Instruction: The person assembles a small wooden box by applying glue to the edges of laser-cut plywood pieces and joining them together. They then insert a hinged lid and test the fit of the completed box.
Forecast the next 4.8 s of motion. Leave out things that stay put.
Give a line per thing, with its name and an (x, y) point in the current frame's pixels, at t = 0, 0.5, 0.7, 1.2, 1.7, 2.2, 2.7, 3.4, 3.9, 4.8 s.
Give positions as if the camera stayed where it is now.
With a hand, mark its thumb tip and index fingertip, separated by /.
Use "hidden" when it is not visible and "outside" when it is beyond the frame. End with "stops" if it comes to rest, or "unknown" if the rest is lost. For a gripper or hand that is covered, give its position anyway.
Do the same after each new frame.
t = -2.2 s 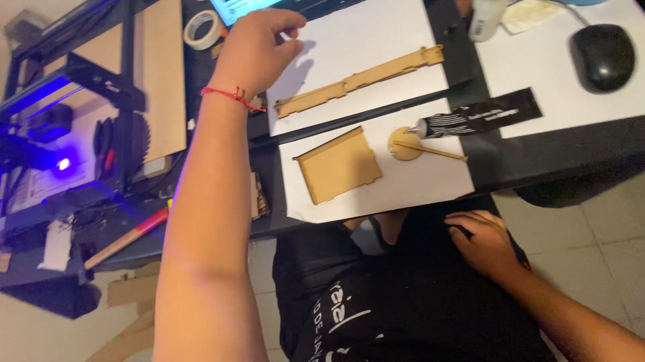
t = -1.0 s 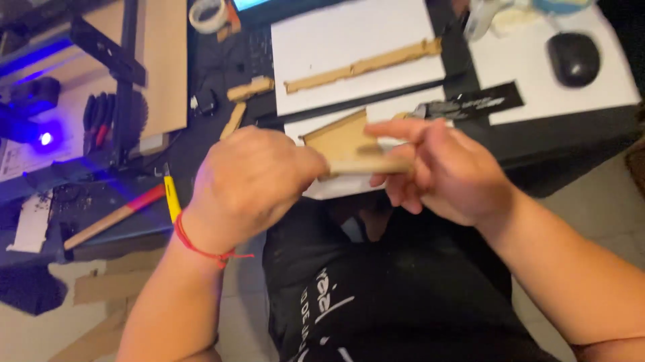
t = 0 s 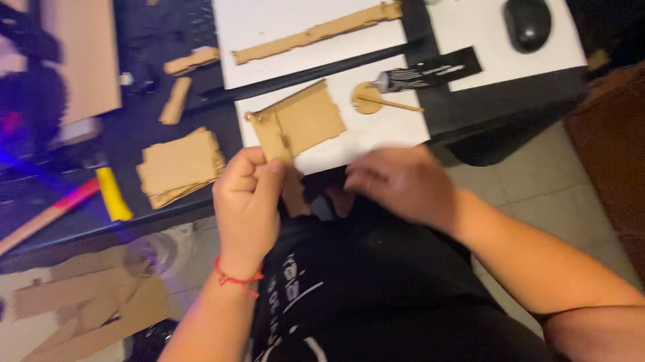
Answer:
narrow plywood side panel with hinge loop: (279, 161) (347, 123) (354, 123) (354, 117) (351, 115) (348, 113) (332, 113) (334, 135) (336, 136) (339, 145)
thin wooden glue applicator stick: (389, 103) (386, 107) (389, 108) (398, 107) (388, 102) (392, 106) (399, 86) (379, 110) (382, 103) (378, 139)
left hand: (289, 162)/(296, 166) (343, 121)/(348, 130) (350, 116)/(353, 128) (353, 109)/(352, 120) (352, 106)/(354, 115) (348, 104)/(351, 112) (331, 112)/(334, 119) (325, 139)/(335, 145) (326, 144)/(338, 148) (325, 147)/(339, 160)
right hand: (347, 180)/(350, 167) (396, 109)/(391, 106) (397, 109)/(393, 106) (408, 112)/(408, 111) (399, 108)/(398, 111) (402, 113)/(401, 111) (418, 95)/(417, 92) (401, 114)/(396, 111) (410, 109)/(404, 105) (398, 137)/(395, 134)

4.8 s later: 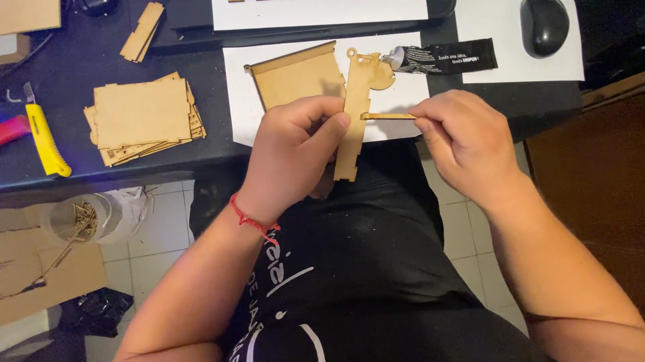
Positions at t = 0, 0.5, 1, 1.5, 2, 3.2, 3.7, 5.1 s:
narrow plywood side panel with hinge loop: (355, 117) (355, 111) (359, 107) (359, 112) (360, 116) (371, 114) (368, 109) (342, 103)
thin wooden glue applicator stick: (398, 117) (394, 131) (396, 142) (404, 121) (413, 109) (420, 102) (397, 145) (430, 82)
left hand: (341, 116)/(354, 133) (338, 114)/(336, 135) (345, 109)/(355, 116) (346, 111)/(329, 141) (345, 115)/(343, 141) (357, 111)/(355, 134) (355, 105)/(343, 131) (333, 104)/(345, 108)
right hand: (420, 117)/(414, 114) (419, 127)/(414, 129) (418, 140)/(413, 142) (432, 115)/(427, 121) (437, 108)/(434, 112) (444, 98)/(445, 114) (415, 139)/(426, 153) (451, 92)/(448, 99)

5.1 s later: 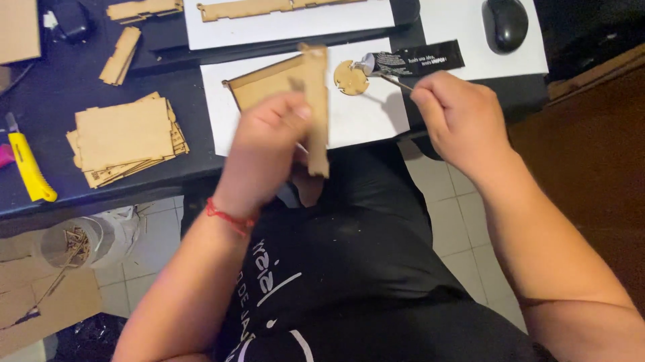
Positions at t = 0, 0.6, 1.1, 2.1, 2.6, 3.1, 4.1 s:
narrow plywood side panel with hinge loop: (316, 111) (319, 102) (306, 114) (305, 110) (319, 81) (320, 82) (325, 85)
thin wooden glue applicator stick: (400, 84) (373, 85) (368, 83) (404, 61) (366, 128) (365, 137) (364, 158)
left hand: (308, 112)/(320, 114) (311, 98)/(317, 109) (296, 112)/(299, 125) (295, 110)/(306, 117) (308, 77)/(317, 83) (311, 79)/(320, 80) (314, 82)/(321, 89)
right hand: (420, 92)/(419, 100) (386, 99)/(382, 103) (382, 95)/(375, 98) (427, 82)/(412, 73) (391, 127)/(375, 121) (387, 135)/(374, 131) (378, 154)/(364, 154)

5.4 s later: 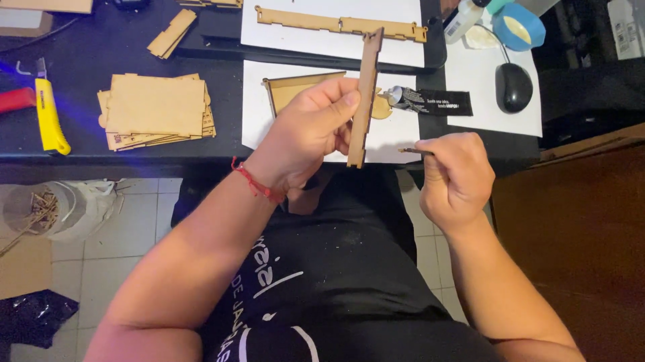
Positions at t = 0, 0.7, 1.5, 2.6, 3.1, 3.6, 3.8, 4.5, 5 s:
narrow plywood side panel with hinge loop: (365, 99) (373, 111) (264, 110) (317, 151) (325, 148) (332, 144) (336, 143) (312, 139) (314, 137)
partly assembled plywood box: (294, 90) (294, 90) (294, 90) (294, 90) (294, 90) (294, 90) (294, 90) (249, 88) (248, 78)
thin wooden glue applicator stick: (419, 151) (444, 137) (391, 117) stops
left hand: (356, 97)/(365, 108) (363, 111)/(373, 113) (260, 123)/(250, 120) (318, 159)/(308, 170) (270, 165)/(265, 176) (272, 148)/(274, 106) (280, 165)/(279, 101) (293, 159)/(281, 111) (293, 147)/(281, 113)
right hand: (430, 154)/(420, 146) (451, 145)/(439, 135) (397, 127)/(398, 122) (330, 153)/(332, 154) unknown

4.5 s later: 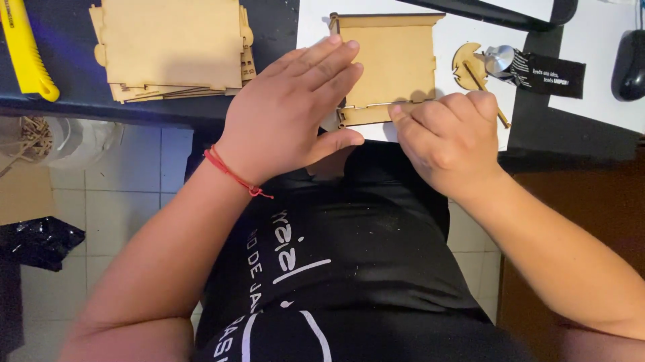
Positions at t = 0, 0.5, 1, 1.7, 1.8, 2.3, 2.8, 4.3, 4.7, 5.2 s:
narrow plywood side panel with hinge loop: (389, 113) (389, 108) (388, 103) (390, 98) (388, 101) (387, 99) (387, 97) (452, 58) (446, 66) (451, 64)
partly assembled plywood box: (387, 60) (385, 58) (387, 55) (387, 55) (386, 57) (385, 53) (388, 51) (435, 87) (417, 87) (402, 85)
left hand: (367, 141)/(358, 69) (364, 121)/(357, 71) (343, 106)/(360, 69) (351, 107)/(359, 81) (350, 109)/(357, 83) (351, 108)/(356, 82) (350, 110)/(360, 78) (394, 59)/(388, 66) (372, 79)/(402, 24) (386, 66)/(381, 76)
right hand: (396, 109)/(395, 112) (400, 95)/(405, 111) (399, 97)/(401, 100) (396, 88)/(394, 93) (391, 98)/(398, 94) (379, 102)/(369, 81) (383, 103)/(370, 81) (429, 141)/(440, 109) (406, 87)/(411, 42) (418, 74)/(398, 39)

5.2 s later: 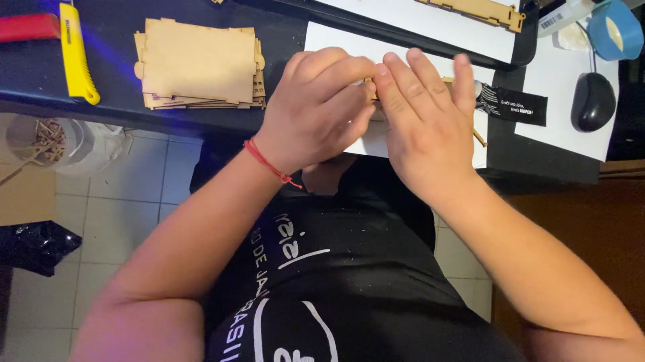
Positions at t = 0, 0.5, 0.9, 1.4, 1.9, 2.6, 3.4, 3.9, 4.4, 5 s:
narrow plywood side panel with hinge loop: (418, 89) (417, 91) (420, 93) (426, 94) (438, 92) (423, 90) (420, 93) (378, 108) (376, 121) (382, 123)
partly assembled plywood box: (383, 106) (412, 106) (392, 112) (422, 112) (447, 112) (421, 110) (420, 102) (384, 82) (383, 84) (390, 86)
left hand: (367, 89)/(364, 96) (369, 88)/(351, 106) (365, 111)/(351, 76) (380, 102)/(375, 85) (448, 95)/(438, 109) (433, 86)/(420, 79) (391, 88)/(392, 88) (369, 106)/(362, 110) (363, 121)/(357, 123) (261, 225)/(270, 180)
right hand: (395, 98)/(379, 70) (395, 102)/(377, 72) (392, 102)/(378, 74) (474, 120)/(505, 37) (459, 110)/(470, 102) (440, 108)/(475, 85) (419, 134)/(479, 73) (417, 140)/(462, 83) (435, 131)/(435, 115) (279, 222)/(265, 231)

